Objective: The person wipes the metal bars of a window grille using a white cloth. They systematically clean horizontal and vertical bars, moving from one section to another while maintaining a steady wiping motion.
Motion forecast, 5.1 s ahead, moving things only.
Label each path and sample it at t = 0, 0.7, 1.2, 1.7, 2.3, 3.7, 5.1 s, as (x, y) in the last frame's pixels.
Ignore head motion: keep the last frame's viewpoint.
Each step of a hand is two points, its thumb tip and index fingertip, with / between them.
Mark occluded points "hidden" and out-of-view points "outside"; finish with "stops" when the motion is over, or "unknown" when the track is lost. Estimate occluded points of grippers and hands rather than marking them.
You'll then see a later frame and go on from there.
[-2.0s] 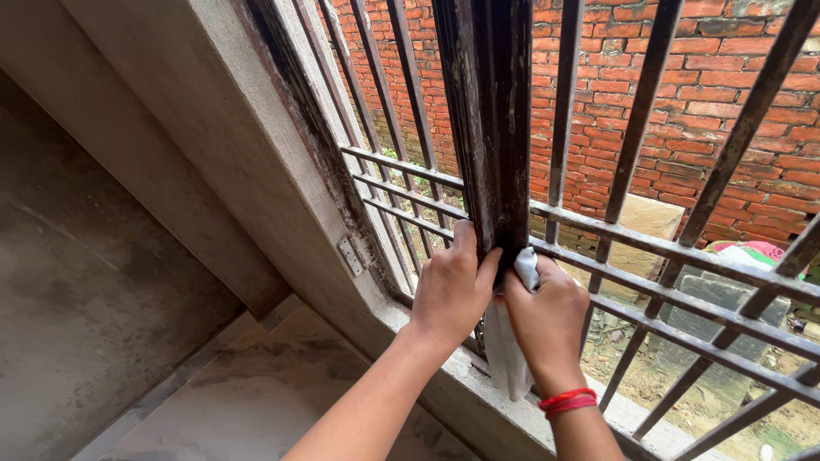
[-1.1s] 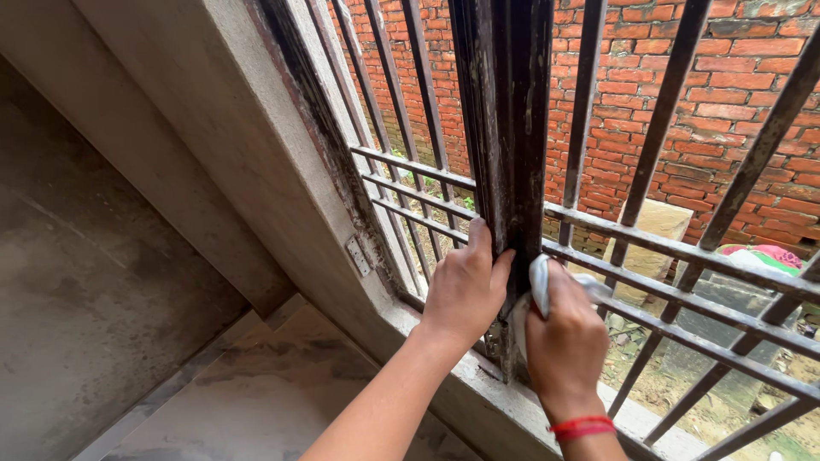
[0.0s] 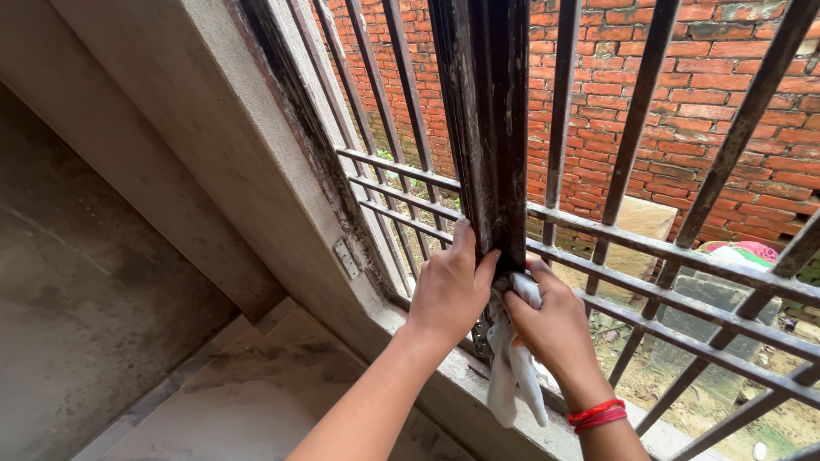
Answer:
white cloth: (512, 343) (523, 338) (534, 325) (522, 276) (503, 341) (505, 374) (535, 356)
right hand: (509, 287)/(521, 258) (517, 313)/(536, 276) (537, 304)/(554, 281) (526, 285)/(531, 273) (519, 272)/(523, 273) (504, 271)/(520, 275) (538, 319)/(551, 276)

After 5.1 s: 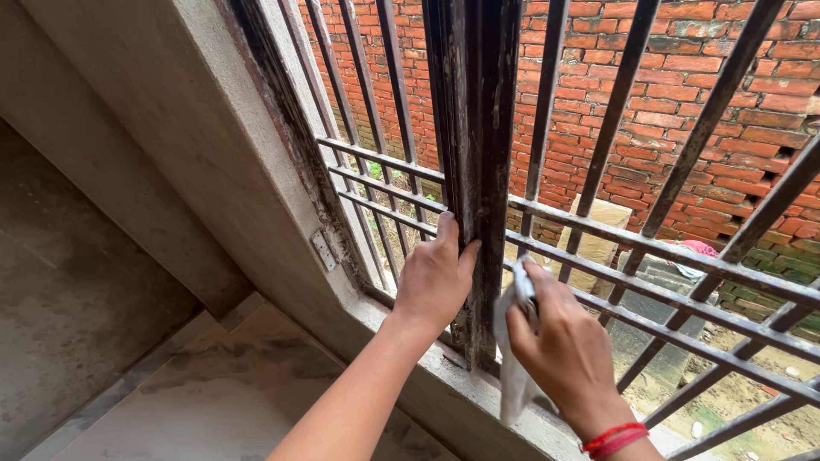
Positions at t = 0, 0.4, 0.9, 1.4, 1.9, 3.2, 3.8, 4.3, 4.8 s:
white cloth: (516, 339) (485, 344) (495, 321) (491, 295) (478, 271) (483, 284) (473, 300) (479, 363) (467, 358)
left hand: (476, 241)/(455, 227) (478, 240)/(457, 229) (476, 241)/(456, 241) (464, 283)/(445, 289) (455, 305)/(453, 296) (456, 305)/(453, 284) (456, 312)/(451, 308) (466, 319)/(452, 313) (463, 325)/(454, 308)
right hand: (519, 304)/(531, 263) (507, 272)/(506, 273) (501, 276)/(508, 263) (493, 292)/(510, 261) (475, 287)/(481, 259) (483, 300)/(485, 278) (475, 318)/(474, 297) (476, 374)/(478, 352) (470, 361)/(478, 337)

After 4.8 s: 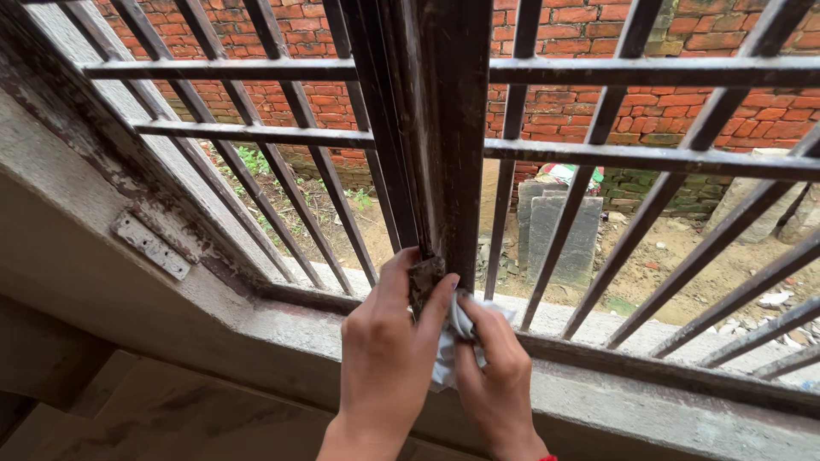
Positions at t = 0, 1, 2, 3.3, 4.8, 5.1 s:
white cloth: (457, 333) (466, 274) (456, 292) (462, 265) (466, 288) (468, 290)
rusty metal hinge: (427, 279) (408, 276) (415, 273) (418, 277) (424, 271) (427, 272)
left hand: (449, 282)/(422, 261) (414, 299)/(417, 297) (415, 296)/(409, 305) (417, 299)/(413, 313) (417, 298)/(412, 305) (420, 300)/(413, 306)
right hand: (463, 336)/(463, 296) (444, 298)/(446, 261) (427, 328)/(448, 289) (446, 286)/(433, 260) (452, 318)/(448, 282) (448, 314)/(443, 287)

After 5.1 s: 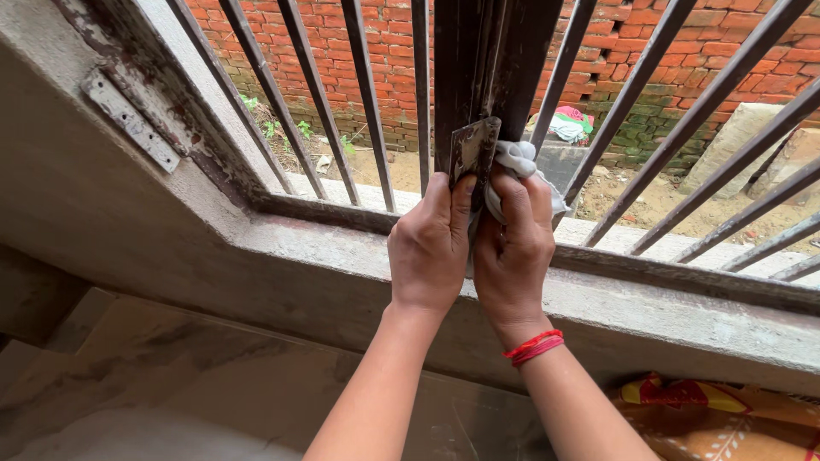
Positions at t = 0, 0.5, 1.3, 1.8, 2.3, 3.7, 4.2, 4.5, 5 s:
white cloth: (519, 173) (499, 210) (526, 168) (508, 174) (494, 216) (508, 195) (514, 131) (508, 149) (498, 204)
rusty metal hinge: (474, 152) (470, 150) (470, 149) (470, 152) (470, 148) (469, 146) (465, 134) (462, 124) (476, 137)
left hand: (467, 183)/(454, 195) (465, 180)/(453, 197) (461, 178)/(452, 194) (463, 177)/(452, 191) (462, 176)/(453, 194) (457, 180)/(445, 200) (451, 147)/(455, 130) (448, 139)/(454, 132) (455, 162)/(451, 140)
right hand: (492, 205)/(493, 168) (469, 230)/(485, 211) (500, 202)/(509, 163) (488, 207)/(488, 177) (466, 240)/(479, 221) (512, 193)/(527, 157) (462, 176)/(465, 113) (459, 198)/(461, 142) (482, 252)/(467, 208)

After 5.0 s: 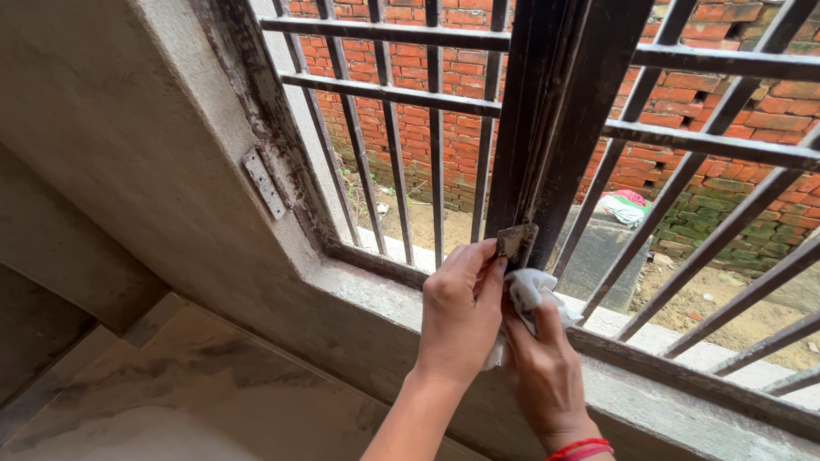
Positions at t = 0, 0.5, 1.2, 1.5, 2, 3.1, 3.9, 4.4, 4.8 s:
white cloth: (529, 295) (530, 241) (521, 294) (541, 315) (532, 298) (535, 302) (548, 267) (540, 313) (509, 307)
left hand: (498, 260)/(498, 243) (493, 267)/(501, 264) (488, 267)/(505, 244) (486, 268)/(504, 249) (504, 259)/(507, 254) (502, 258)/(506, 250) (507, 264)/(511, 255) (508, 266)/(513, 260) (526, 347)/(480, 277)
right hand: (511, 332)/(503, 293) (501, 276)/(503, 237) (506, 328)/(506, 299) (535, 308)/(554, 283) (508, 325)/(517, 303) (507, 294)/(538, 276) (530, 253)/(561, 235) (515, 307)/(545, 291) (489, 338)/(524, 291)

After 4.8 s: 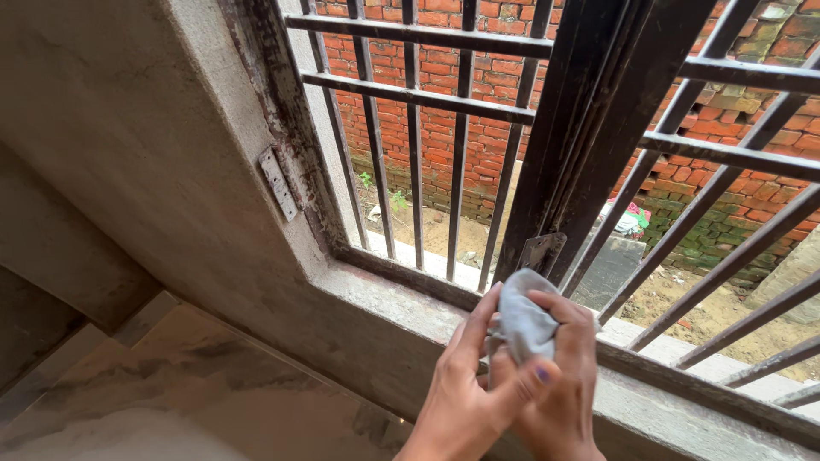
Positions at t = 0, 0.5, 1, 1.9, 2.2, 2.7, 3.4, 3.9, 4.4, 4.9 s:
white cloth: (527, 318) (476, 301) (489, 232) (507, 253) (545, 256) (545, 305) (517, 283) (553, 190) (553, 215) (537, 240)
rusty metal hinge: (541, 255) (541, 255) (547, 253) (579, 266) (599, 259) (574, 266) (576, 268) (565, 273) hidden hidden
left hand: (550, 361)/(496, 286) (463, 294)/(471, 273) (483, 238)/(494, 203) (498, 259)/(511, 224) (544, 260)/(545, 219) (541, 309)/(536, 289) (517, 282)/(511, 267) (551, 205)/(548, 155) (550, 218)/(548, 185) (535, 248)/(533, 216)
right hand: (505, 348)/(543, 302) (524, 316)/(537, 288) (518, 242)/(579, 250) (593, 278)/(577, 277) (601, 275)/(575, 269) (597, 270)/(568, 270) (596, 265)/(575, 272) (590, 202)/(609, 200) (602, 223)/(599, 212) (586, 231)/(590, 223)

